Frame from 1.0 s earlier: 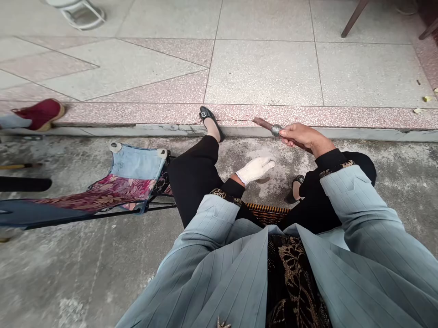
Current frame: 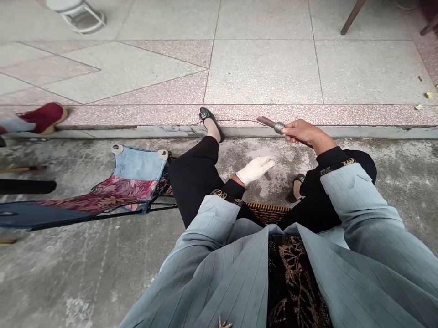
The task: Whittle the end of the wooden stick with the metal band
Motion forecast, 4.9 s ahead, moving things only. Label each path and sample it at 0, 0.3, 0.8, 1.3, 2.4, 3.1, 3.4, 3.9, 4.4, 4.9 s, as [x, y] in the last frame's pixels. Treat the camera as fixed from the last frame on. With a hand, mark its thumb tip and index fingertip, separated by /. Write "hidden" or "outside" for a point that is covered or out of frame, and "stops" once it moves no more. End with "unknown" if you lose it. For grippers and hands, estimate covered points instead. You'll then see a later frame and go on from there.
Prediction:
wooden stick with metal band: [280, 128] [280, 137] [279, 140] [278, 143] [282, 163] [278, 142] [279, 172] [278, 132] [278, 170] [280, 132]
small curved brown piece: [266, 175] [269, 175] [268, 173] [268, 176] [263, 173] [262, 178] [261, 180] [264, 185] stops
right hand: [278, 130]/[285, 136] [281, 142]/[288, 145] [280, 147]/[284, 151] [279, 149]/[287, 150] [284, 167]/[293, 164] [281, 148]/[288, 149] [283, 174]/[289, 172] [278, 137]/[285, 142] [284, 170]/[288, 170] [280, 138]/[287, 142]

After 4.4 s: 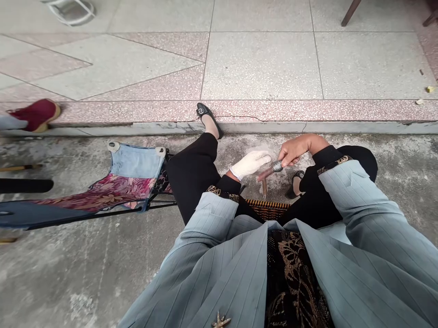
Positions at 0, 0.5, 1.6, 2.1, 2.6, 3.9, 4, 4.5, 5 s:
wooden stick with metal band: [277, 167] [280, 128] [277, 132] [279, 136] [279, 139] [276, 139] [278, 121] [280, 153] [281, 115]
small curved brown piece: [264, 184] [264, 181] [265, 173] [267, 172] [268, 171] [260, 173] [259, 173] [265, 173] [267, 171]
right hand: [284, 167]/[288, 166] [280, 134]/[287, 139] [279, 137]/[284, 139] [282, 143]/[283, 147] [282, 142]/[289, 144] [279, 145]/[283, 148] [280, 126]/[284, 133] [282, 157]/[289, 156] [280, 119]/[285, 125]

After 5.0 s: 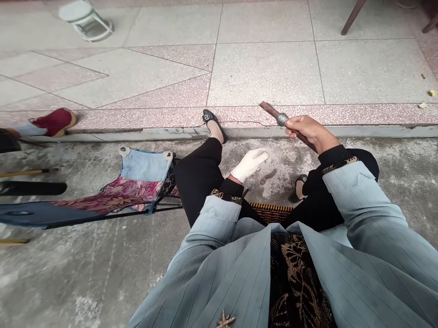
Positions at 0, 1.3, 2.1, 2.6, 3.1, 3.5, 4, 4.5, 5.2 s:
wooden stick with metal band: [283, 119] [281, 141] [280, 127] [285, 148] [277, 131] [281, 137] [276, 137] [282, 142] [279, 127]
left hand: [270, 154]/[269, 162] [277, 161]/[273, 168] [276, 158]/[274, 166] [270, 155]/[270, 161] [268, 152]/[268, 160] [275, 161]/[273, 168] [270, 152]/[270, 159] [277, 160]/[274, 167] [273, 155]/[272, 164]
right hand: [282, 124]/[286, 129] [283, 145]/[288, 146] [280, 130]/[285, 134] [286, 152]/[293, 152] [278, 139]/[281, 144] [282, 143]/[287, 143] [279, 145]/[282, 149] [284, 146]/[290, 145] [280, 131]/[284, 136]

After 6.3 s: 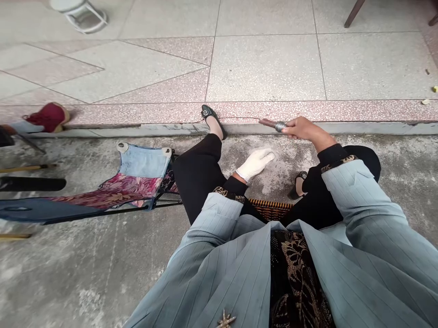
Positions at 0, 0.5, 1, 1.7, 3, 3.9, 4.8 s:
wooden stick with metal band: [281, 127] [278, 166] [280, 124] [276, 147] [283, 121] [279, 122] [277, 122]
right hand: [280, 132]/[284, 135] [284, 167]/[286, 167] [279, 130]/[283, 133] [280, 149]/[282, 153] [281, 127]/[286, 131] [279, 128]/[281, 131] [277, 129]/[280, 133]

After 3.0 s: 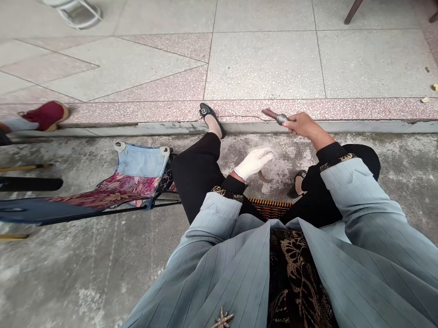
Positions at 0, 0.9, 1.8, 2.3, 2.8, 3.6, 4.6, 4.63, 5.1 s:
wooden stick with metal band: [282, 119] [279, 120] [277, 121] [282, 156] [275, 123] [277, 123] [276, 125] [276, 125] [279, 145]
right hand: [280, 126]/[285, 129] [278, 126]/[280, 130] [276, 127]/[279, 131] [284, 161]/[290, 159] [276, 128]/[283, 134] [278, 131]/[280, 136] [276, 127]/[283, 132] [276, 128]/[283, 133] [282, 150]/[288, 148]

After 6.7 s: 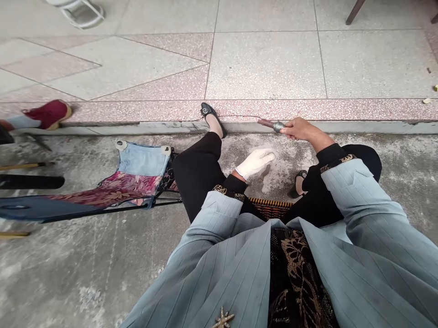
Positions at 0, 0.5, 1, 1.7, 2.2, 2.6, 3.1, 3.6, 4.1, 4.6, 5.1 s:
wooden stick with metal band: [279, 127] [277, 159] [281, 142] [280, 124] [280, 166] [275, 135] [283, 151] [284, 115] [283, 159] [273, 142] [282, 147]
left hand: [276, 156]/[274, 162] [273, 153]/[272, 157] [275, 156]/[273, 163] [273, 151]/[272, 159] [276, 156]/[272, 163] [273, 150]/[272, 158] [271, 153]/[271, 158] [276, 154]/[273, 162] [271, 151]/[270, 157] [269, 147]/[268, 153] [274, 155]/[272, 162]
right hand: [279, 133]/[283, 136] [282, 160]/[285, 161] [283, 147]/[291, 147] [279, 131]/[284, 136] [284, 169]/[292, 166] [277, 140]/[283, 144] [285, 156]/[291, 155] [282, 123]/[287, 128] [285, 163]/[293, 160] [277, 147]/[281, 149] [284, 152]/[291, 151]

